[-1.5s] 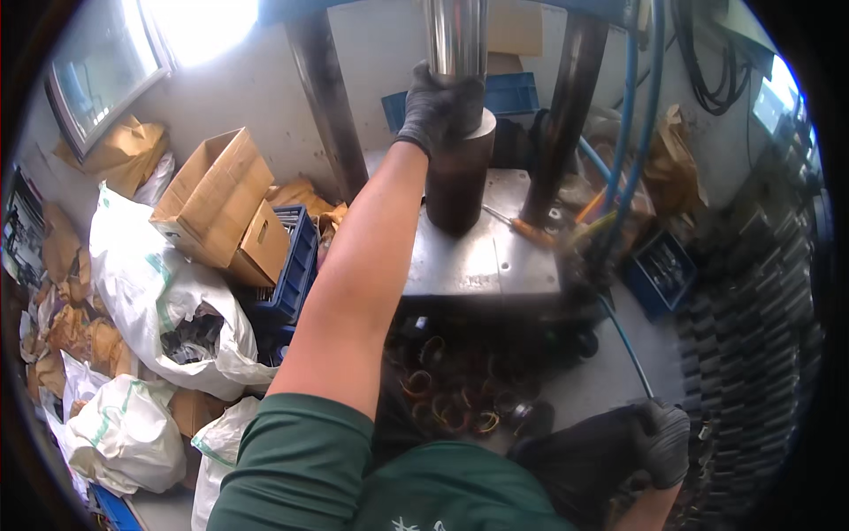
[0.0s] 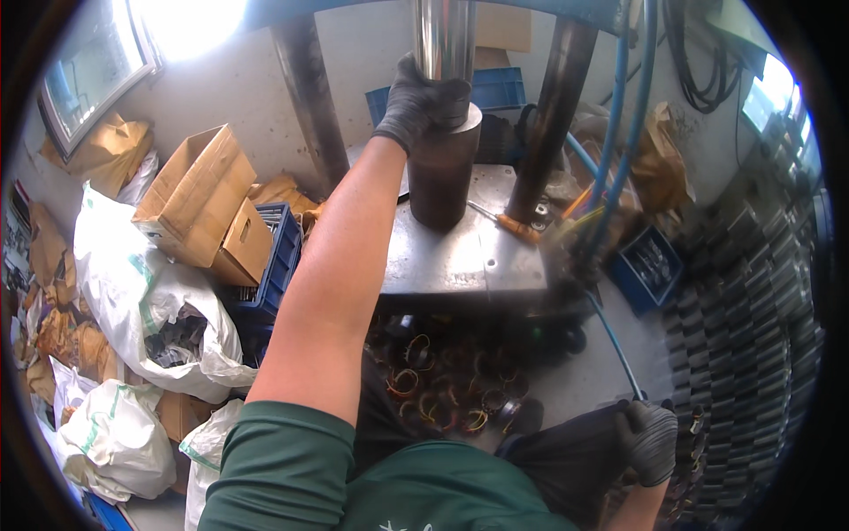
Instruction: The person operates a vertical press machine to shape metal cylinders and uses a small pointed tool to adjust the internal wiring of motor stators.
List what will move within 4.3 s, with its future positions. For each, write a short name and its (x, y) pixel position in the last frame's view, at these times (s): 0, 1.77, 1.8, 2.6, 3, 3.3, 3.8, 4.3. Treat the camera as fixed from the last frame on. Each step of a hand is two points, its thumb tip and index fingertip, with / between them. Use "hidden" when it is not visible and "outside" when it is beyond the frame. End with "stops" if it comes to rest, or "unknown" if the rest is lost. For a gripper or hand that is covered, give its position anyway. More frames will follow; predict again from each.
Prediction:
shiny steel motor housing: (444, 40) (445, 62) (445, 62) (448, 69) (436, 70) (443, 71) (439, 73) (448, 81)
dull steel guide sleeve: (450, 108) (449, 112) (449, 112) (454, 110) (443, 110) (450, 111) (445, 112) (447, 142)
blue press lever with chrome ball knob: (617, 348) (616, 341) (616, 341) (620, 342) (610, 335) (616, 337) (629, 288) (639, 267)
left hand: (469, 85)/(435, 56) (461, 80)/(436, 70) (463, 79)/(439, 70) (470, 82)/(444, 74) (462, 88)/(422, 75) (471, 86)/(433, 72) (462, 84)/(416, 58) (481, 129)/(440, 77)
right hand: (623, 417)/(628, 413) (632, 411)/(632, 396) (635, 413)/(635, 398) (639, 416)/(638, 405) (639, 403)/(632, 393) (644, 406)/(635, 396) (695, 250)/(695, 243) (686, 198)/(701, 173)

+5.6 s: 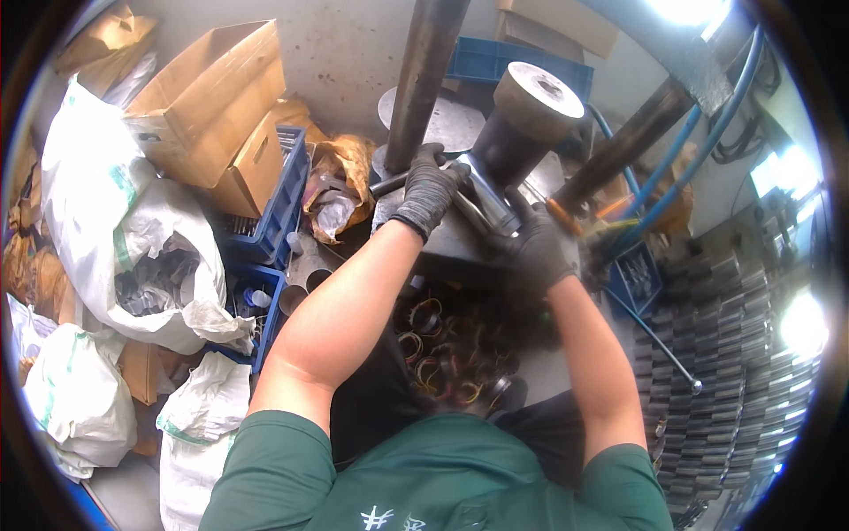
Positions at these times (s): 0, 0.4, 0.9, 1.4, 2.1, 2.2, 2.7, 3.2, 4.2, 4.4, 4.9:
shiny steel motor housing: (486, 196) (479, 202) (477, 239) (500, 297) (579, 355) (599, 358) (635, 416) hidden hidden hidden hidden
dull steel guide sleeve: (513, 230) (521, 254) (624, 137) (567, 81) stops
left hand: (465, 170)/(441, 150) (474, 181)/(463, 171) (471, 201)/(464, 206) (491, 300)/(498, 286) (469, 241)/(470, 195) (464, 244)/(465, 198) (476, 323)/(505, 293) (457, 213)/(461, 204) (485, 224)/(480, 219) (487, 228)/(480, 221) (501, 239)/(495, 227)
right hand: (489, 243)/(513, 191) (525, 292)/(559, 239) (603, 162)/(609, 139) (565, 133)/(585, 117) (590, 359)/(582, 347) (615, 361)/(609, 353) (639, 436)/(634, 434) (622, 472)/(616, 470) (575, 364)/(572, 357) (502, 356)/(500, 349) (480, 350)/(490, 328)

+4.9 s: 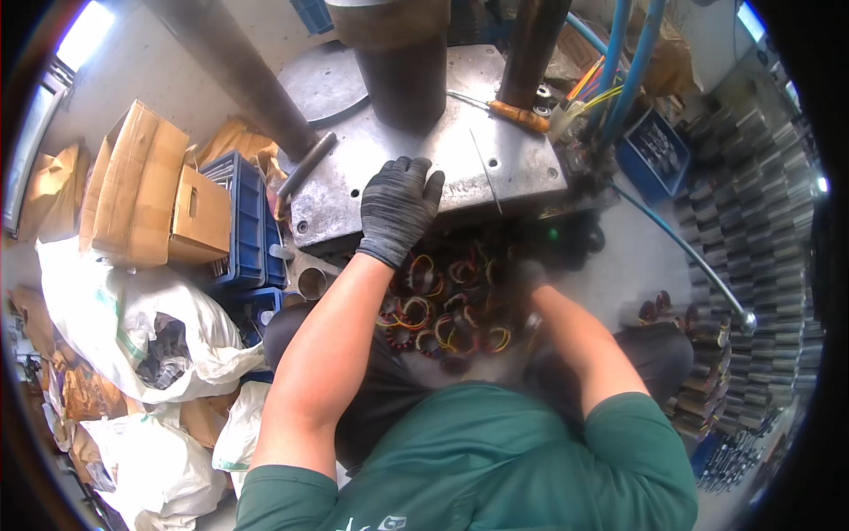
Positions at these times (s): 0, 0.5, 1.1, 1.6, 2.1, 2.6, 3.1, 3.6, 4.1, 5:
stator with red coils and colored wires: hidden (497, 234) (475, 175) (486, 164) (481, 181) (482, 210) (483, 210) (480, 221) (482, 211) (472, 194)
left hand: (436, 176)/(425, 166) (429, 173)/(426, 154) (470, 204)/(448, 142) (437, 186)/(428, 142) (461, 214)/(459, 183) (464, 237)/(472, 214) (466, 239)/(489, 222) (465, 234)/(473, 213) (487, 247)/(500, 198) (483, 235)/(445, 140)
right hand: (497, 285)/(501, 257) (510, 248)/(500, 217) (508, 160)/(477, 165) (512, 174)/(507, 161) (507, 185)/(504, 172) (497, 227)/(496, 197) (503, 224)/(504, 201) (499, 238)/(500, 208) (503, 232)/(506, 202) (533, 182)/(498, 170)

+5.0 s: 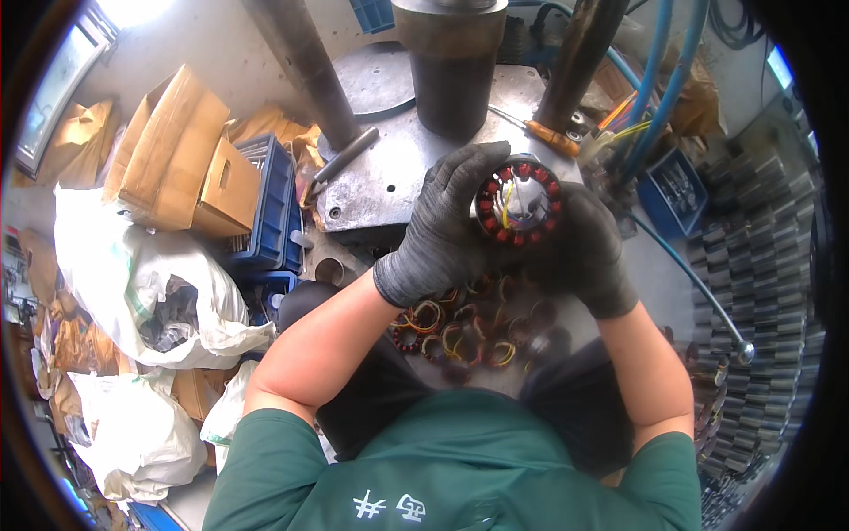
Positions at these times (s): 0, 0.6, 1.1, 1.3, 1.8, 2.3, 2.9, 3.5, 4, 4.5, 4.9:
stator with red coils and colored wires: (517, 203) (515, 201) (513, 200) (513, 200) (512, 202) (531, 210) (524, 211) (541, 250) (547, 259) (526, 225) outside
left hand: (520, 244)/(502, 148) (516, 247)/(494, 148) (516, 251)/(493, 150) (521, 257)/(496, 151) (512, 244)/(492, 151) (494, 218)/(540, 204) (524, 270)/(506, 160) (526, 307)/(548, 199) (535, 303)/(545, 208) (526, 282)/(518, 178) outside
right hand: (574, 200)/(542, 186) (570, 198)/(544, 187) (567, 201)/(538, 192) (567, 201)/(538, 193) (563, 206)/(534, 196) (561, 197)/(518, 189) (523, 261)/(552, 171) (536, 305)/(563, 191) (535, 294)/(558, 206) (512, 280)/(540, 156) (518, 225)/(510, 198)

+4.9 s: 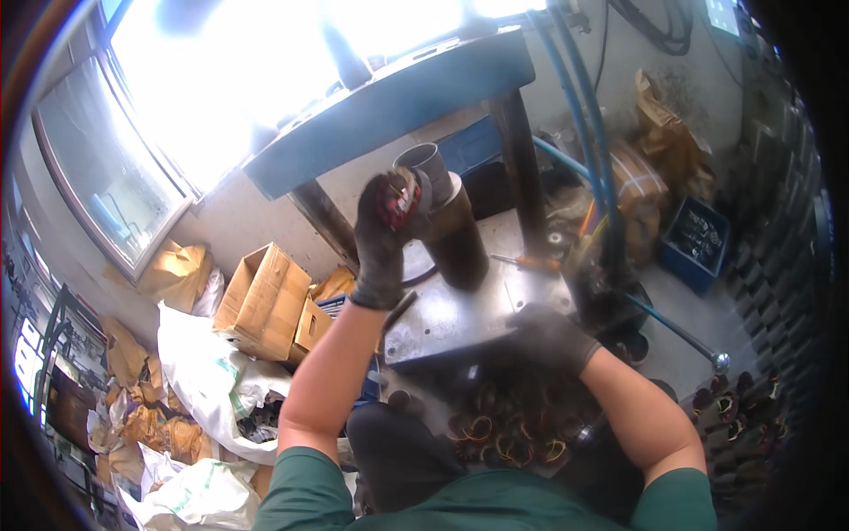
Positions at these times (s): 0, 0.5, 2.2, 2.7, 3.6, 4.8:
stator with red coils and colored wires: (401, 199) (403, 147) (420, 145) stops
shiny steel motor housing: hidden hidden hidden hidden (390, 414) (352, 146)
blue press lever with chrome ball knob: (677, 328) (677, 328) (677, 328) (677, 328) (682, 254) (660, 244)
left hand: (406, 208)/(385, 178) (404, 132)/(396, 123) (336, 297)/(320, 278) (400, 456)/(385, 450) (368, 423)/(365, 428) (346, 129)/(343, 132)
right hand: (514, 337)/(509, 320) (508, 375)/(508, 366) (527, 361)/(522, 351) (742, 338)/(746, 315) (704, 208)/(722, 186) (680, 224)/(719, 195)

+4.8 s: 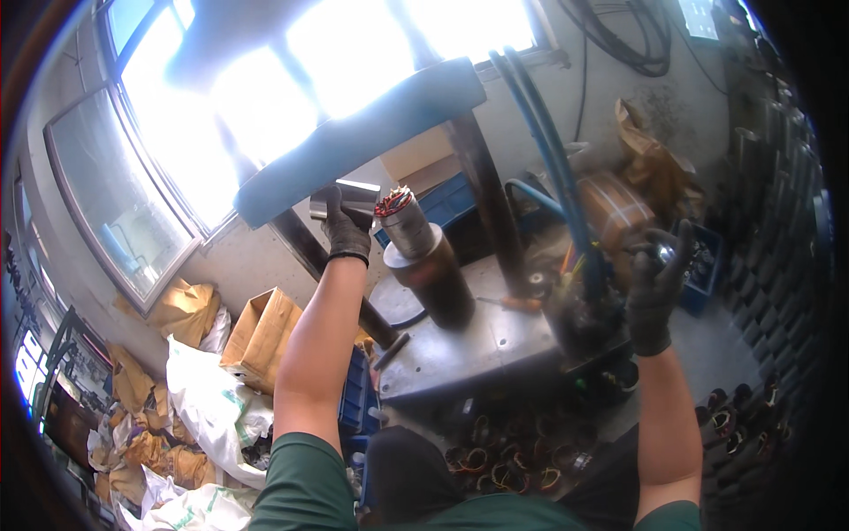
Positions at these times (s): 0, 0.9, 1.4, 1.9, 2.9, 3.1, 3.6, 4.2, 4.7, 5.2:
shiny steel motor housing: (344, 202) (380, 174) (382, 178) (387, 180) (391, 174) (392, 172) (394, 176) (397, 178) (397, 178) (402, 184)
blue press lever with chrome ball knob: (631, 275) (639, 290) (640, 300) (639, 359) (645, 370) (646, 370) (646, 369) (637, 298) (645, 372) (648, 372)
left hand: (337, 187)/(335, 188) (386, 160)/(367, 156) (391, 169)/(362, 162) (412, 213)/(394, 206) (420, 210)/(401, 204) (422, 210)/(400, 204) (420, 207)/(399, 201) (425, 210)/(394, 197) (432, 210)/(389, 198) (423, 205)/(397, 200)
right hand: (645, 255)/(684, 220) (663, 250)/(663, 230) (666, 269)/(662, 259) (652, 432)/(656, 420) (651, 434)/(663, 430) (650, 435)/(662, 428) (653, 434)/(662, 427) (646, 236)/(636, 228) (649, 448)/(654, 438) (648, 442)/(658, 434)

